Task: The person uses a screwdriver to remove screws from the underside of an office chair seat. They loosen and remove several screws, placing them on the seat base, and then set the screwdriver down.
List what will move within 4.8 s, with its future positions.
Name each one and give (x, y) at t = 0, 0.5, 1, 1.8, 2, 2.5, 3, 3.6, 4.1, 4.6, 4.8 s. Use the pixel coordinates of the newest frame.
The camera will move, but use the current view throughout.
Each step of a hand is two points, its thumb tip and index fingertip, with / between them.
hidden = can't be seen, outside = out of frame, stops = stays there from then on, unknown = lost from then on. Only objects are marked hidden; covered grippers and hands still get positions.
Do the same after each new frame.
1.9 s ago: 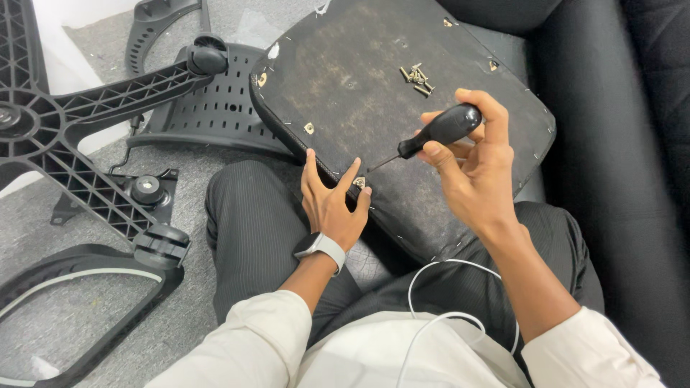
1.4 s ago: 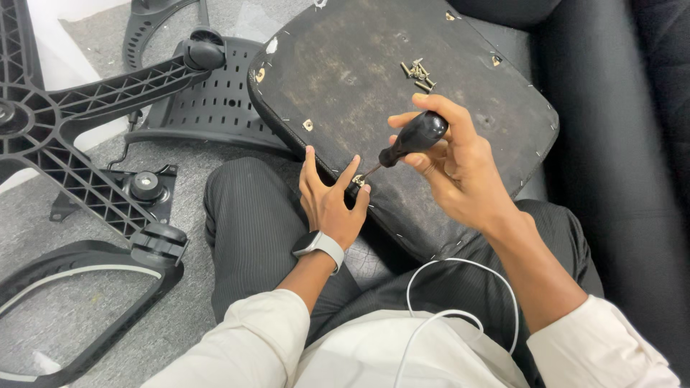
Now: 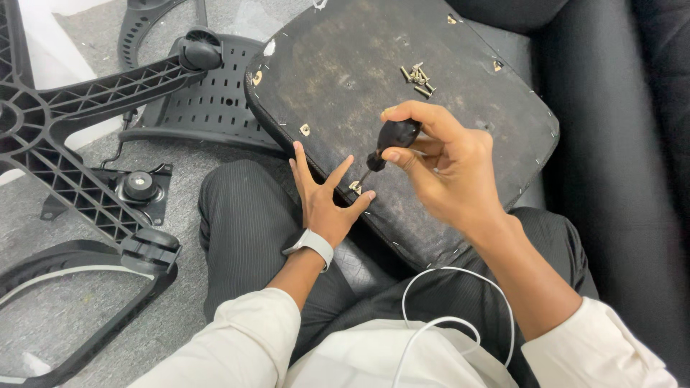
black-handled screwdriver: (389, 141) (402, 140) (391, 159) (387, 156) (370, 166) (396, 148) (387, 141) (401, 155) (395, 159) (398, 143) (393, 147)
left hand: (372, 200)/(352, 161) (359, 193)/(359, 182) (361, 189)/(356, 188) (361, 194)/(356, 187) (362, 196)/(354, 187) (362, 194)/(357, 186) (361, 194)/(353, 194) (360, 194)/(351, 194) (359, 193)/(350, 192) (358, 197)/(354, 188) (358, 195)/(355, 187)
right hand: (387, 151)/(391, 111) (401, 147)/(408, 113) (371, 167)/(383, 136) (367, 167)/(371, 133) (366, 180)/(365, 143) (375, 160)/(392, 121) (377, 153)/(383, 109) (391, 165)/(407, 129) (378, 167)/(399, 133) (395, 155)/(404, 112) (377, 159)/(391, 120)

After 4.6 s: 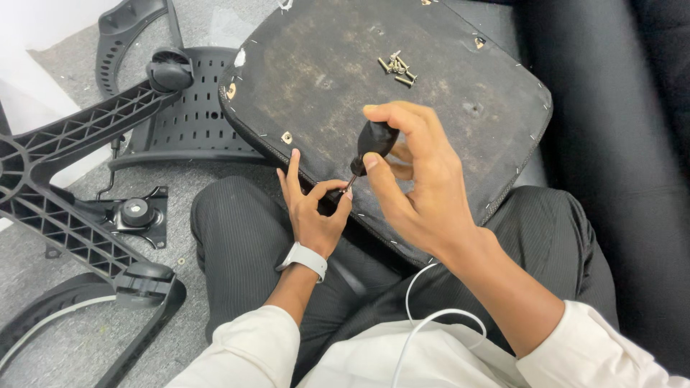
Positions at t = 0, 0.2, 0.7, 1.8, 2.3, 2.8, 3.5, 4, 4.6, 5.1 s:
black-handled screwdriver: (372, 144) (367, 149) (374, 147) (367, 156) (376, 148) (370, 141) (363, 141) (358, 163) (378, 144) (366, 139)
left hand: (350, 196)/(345, 187) (350, 194)/(345, 186) (350, 195)/(344, 187) (353, 192)/(340, 183) (353, 194)/(348, 186) (353, 193)/(345, 185) (356, 196)/(337, 164) (351, 194)/(337, 169) (353, 193)/(338, 164) (352, 192)/(336, 162)
right hand: (371, 156)/(372, 112) (353, 163)/(360, 122) (362, 156)/(371, 114) (354, 178)/(358, 137) (359, 161)/(370, 126) (360, 157)/(366, 107) (363, 152)/(356, 104) (344, 183)/(346, 137) (377, 161)/(363, 122) (388, 158)/(363, 103)

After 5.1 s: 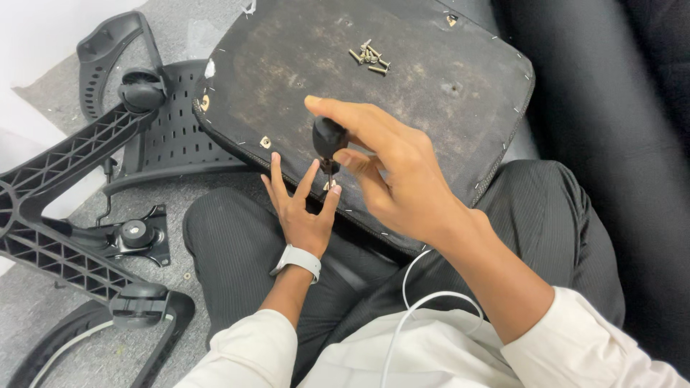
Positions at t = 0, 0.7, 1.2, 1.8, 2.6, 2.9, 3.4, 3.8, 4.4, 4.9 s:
black-handled screwdriver: (329, 141) (327, 161) (347, 138) (343, 133) (334, 159) (330, 163) (330, 150) (327, 159) (332, 149) (324, 141)
left hand: (339, 191)/(320, 162) (339, 191)/(323, 175) (339, 191)/(326, 195) (340, 191)/(325, 189) (335, 190)/(325, 185) (336, 190)/(328, 190) (337, 191)/(325, 189) (337, 193)/(322, 185) stops
right hand: (357, 157)/(317, 106) (328, 183)/(311, 151) (325, 154)/(333, 130) (353, 143)/(335, 112) (324, 187)/(319, 152) (321, 179)/(314, 154) (346, 166)/(314, 124) (325, 171)/(310, 150) (321, 166)/(313, 136) (308, 160)/(308, 131)

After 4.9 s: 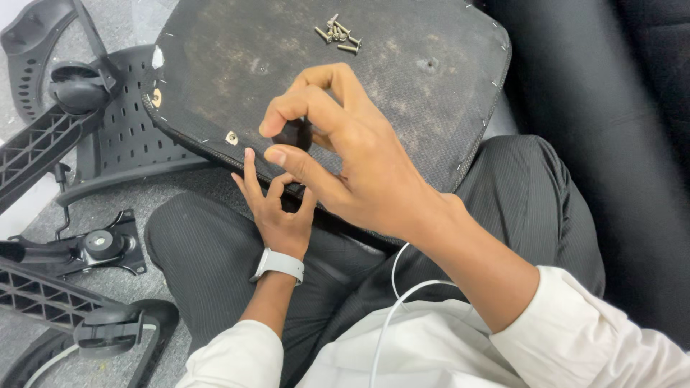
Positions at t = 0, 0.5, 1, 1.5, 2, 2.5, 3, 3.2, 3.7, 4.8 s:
black-handled screwdriver: (294, 137) (295, 133) (294, 142) (288, 146) (296, 154) (301, 148) (298, 145) stops
right hand: (278, 160)/(275, 127) (299, 148)/(272, 98) (306, 155)/(276, 124) (307, 165)/(285, 151) (283, 174)/(276, 139) (299, 158)/(282, 126) (306, 156)/(273, 119) (307, 160)/(276, 126) (309, 157)/(269, 115) (289, 173)/(278, 143)

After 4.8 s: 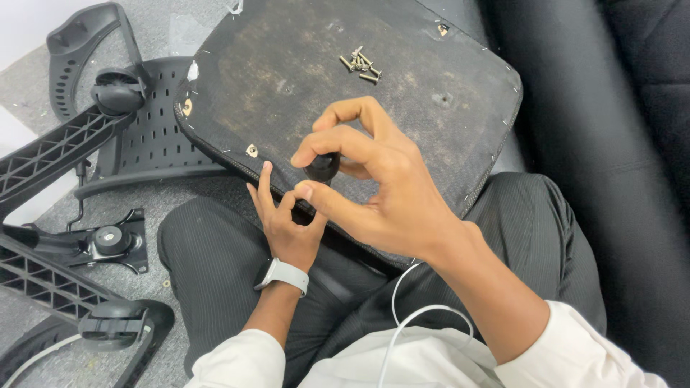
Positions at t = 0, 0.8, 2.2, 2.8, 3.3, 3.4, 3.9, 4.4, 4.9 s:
black-handled screwdriver: (321, 167) (322, 169) (318, 168) (324, 158) (327, 164) (324, 163) (320, 167) (330, 153) (319, 156)
right hand: (313, 189)/(306, 160) (312, 186)/(305, 157) (335, 181)/(294, 156) (323, 172)/(299, 147) (310, 181)/(298, 155) (312, 178)/(290, 141) (318, 193)/(300, 163) (340, 164)/(316, 127) (332, 174)/(305, 127)

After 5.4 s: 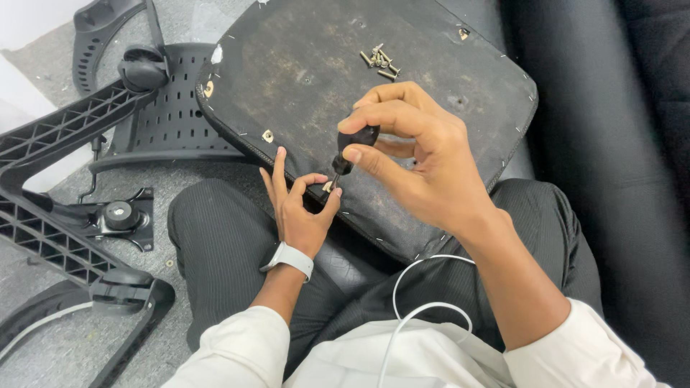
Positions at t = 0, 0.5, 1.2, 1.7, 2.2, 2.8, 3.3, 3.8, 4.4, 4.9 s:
black-handled screwdriver: (354, 141) (345, 148) (348, 143) (348, 150) (351, 151) (352, 151) (341, 151) (341, 148) (350, 147) (347, 146)
right hand: (351, 153)/(344, 122) (364, 158)/(340, 123) (367, 150)/(342, 117) (359, 162)/(349, 125) (347, 164)/(347, 134) (363, 166)/(350, 129) (353, 161)/(334, 126) (345, 162)/(337, 137) (347, 159)/(343, 126) (349, 172)/(344, 123)

